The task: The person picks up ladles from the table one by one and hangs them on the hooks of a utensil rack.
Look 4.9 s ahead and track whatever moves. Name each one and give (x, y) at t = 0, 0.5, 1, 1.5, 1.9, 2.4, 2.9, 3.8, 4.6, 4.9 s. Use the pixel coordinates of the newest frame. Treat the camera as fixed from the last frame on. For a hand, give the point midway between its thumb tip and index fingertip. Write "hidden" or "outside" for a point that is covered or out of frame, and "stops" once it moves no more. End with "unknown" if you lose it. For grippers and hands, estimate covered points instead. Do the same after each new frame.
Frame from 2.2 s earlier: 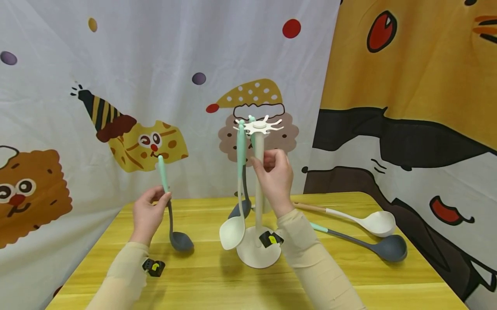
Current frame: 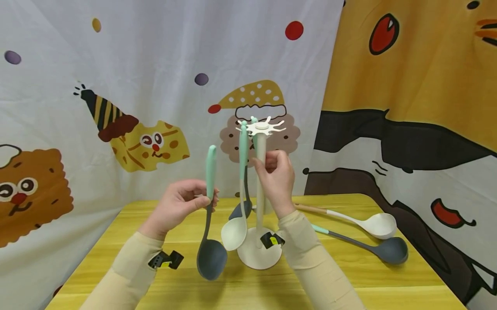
gray ladle with mint handle: (209, 214) (222, 218) (234, 214) (241, 210) (246, 208) (248, 207) (250, 206) (249, 199) (254, 198) (254, 198)
left hand: (215, 198) (230, 202) (241, 195) (246, 191) (251, 190) (254, 187) (257, 185) (255, 181) (243, 185) (233, 173)

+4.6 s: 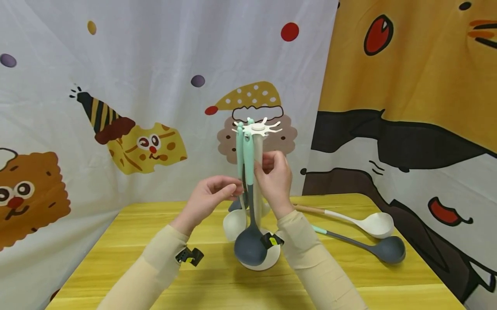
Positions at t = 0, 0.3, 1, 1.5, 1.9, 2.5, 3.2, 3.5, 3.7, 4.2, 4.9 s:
left hand: (240, 186) (229, 174) (230, 143) (234, 132) (238, 128) (243, 125) stops
right hand: (260, 160) (260, 160) (260, 160) (260, 160) (260, 160) (260, 160) (260, 160) (260, 159) (260, 160) (260, 162) (263, 172)

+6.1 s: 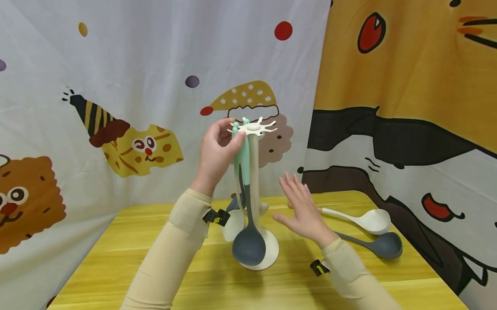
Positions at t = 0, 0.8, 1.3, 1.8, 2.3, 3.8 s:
right hand: (277, 197) (294, 210) (304, 216) (312, 222) (323, 228) (325, 238)

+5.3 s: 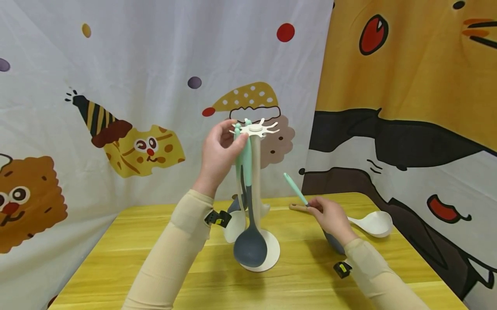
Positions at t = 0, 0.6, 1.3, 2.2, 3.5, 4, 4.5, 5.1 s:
gray ladle with mint handle: (318, 217) (309, 214) (302, 193) (293, 180) (281, 181) (271, 181) stops
right hand: (310, 208) (305, 204) (301, 184) (292, 171) (280, 174) (280, 173) (280, 175) (284, 184)

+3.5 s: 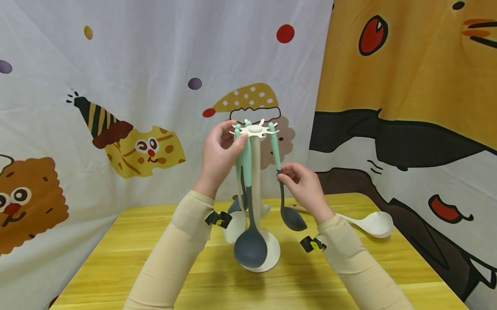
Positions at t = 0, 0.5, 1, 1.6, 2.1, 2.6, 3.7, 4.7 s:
right hand: (280, 175) (280, 174) (280, 176) (284, 185) (289, 193) (298, 201) (316, 208) (328, 212)

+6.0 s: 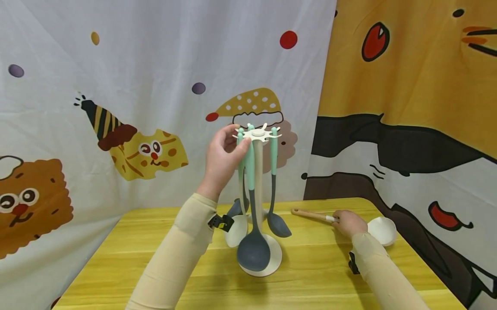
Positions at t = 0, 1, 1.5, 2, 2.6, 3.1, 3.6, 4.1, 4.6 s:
white ladle with wooden handle: (339, 220) (339, 220) (336, 218) (329, 215) (323, 208) (317, 197) (318, 193) (310, 191) (306, 193)
right hand: (335, 223) (335, 220) (331, 215) (326, 211) (317, 202) (310, 194) (306, 189) (300, 191) (295, 195)

